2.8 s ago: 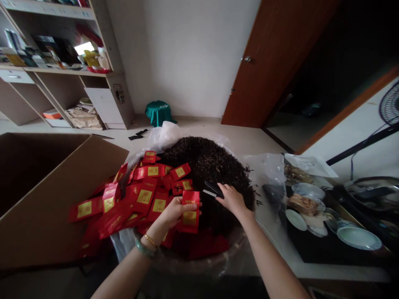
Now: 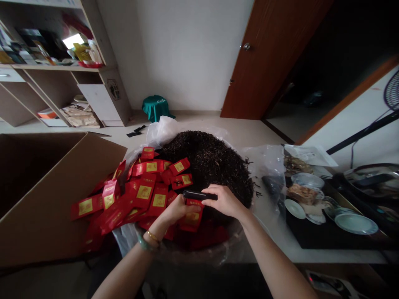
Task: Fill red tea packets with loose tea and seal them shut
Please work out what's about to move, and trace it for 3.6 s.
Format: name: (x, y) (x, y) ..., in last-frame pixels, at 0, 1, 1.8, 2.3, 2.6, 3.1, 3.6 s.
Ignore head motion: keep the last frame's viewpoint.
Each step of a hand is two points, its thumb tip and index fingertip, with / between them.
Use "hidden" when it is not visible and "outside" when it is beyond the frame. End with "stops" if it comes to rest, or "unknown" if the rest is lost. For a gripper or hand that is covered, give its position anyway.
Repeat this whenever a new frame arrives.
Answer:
red tea packet with gold label: (192, 213) (190, 210) (193, 210) (195, 205) (194, 196) (172, 176) (179, 180)
black handheld heat sealer: (201, 196) (202, 193) (206, 182) (211, 179) (213, 179) (219, 179) (216, 187)
left hand: (204, 211)/(203, 203) (197, 196)/(196, 194) (196, 192)/(197, 197) (201, 200)/(200, 193) (200, 196)/(197, 191) (180, 184)/(179, 186) (204, 224)/(205, 219)
right hand: (202, 201)/(199, 194) (203, 198)/(200, 190) (202, 196)/(204, 178) (203, 191)/(207, 178) (210, 188)/(213, 175) (218, 188)/(220, 175) (218, 198)/(218, 190)

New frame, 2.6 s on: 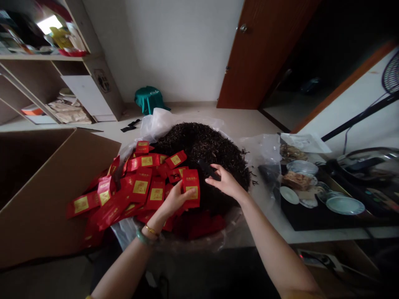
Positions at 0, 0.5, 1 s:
red tea packet with gold label: (191, 189) (168, 169) (175, 174)
black handheld heat sealer: (209, 171) (216, 170) (213, 179)
left hand: (197, 189)/(194, 183) (176, 178)/(175, 179) (201, 214)/(203, 209)
right hand: (207, 180)/(209, 167) (215, 179)/(217, 167) (215, 189)/(215, 181)

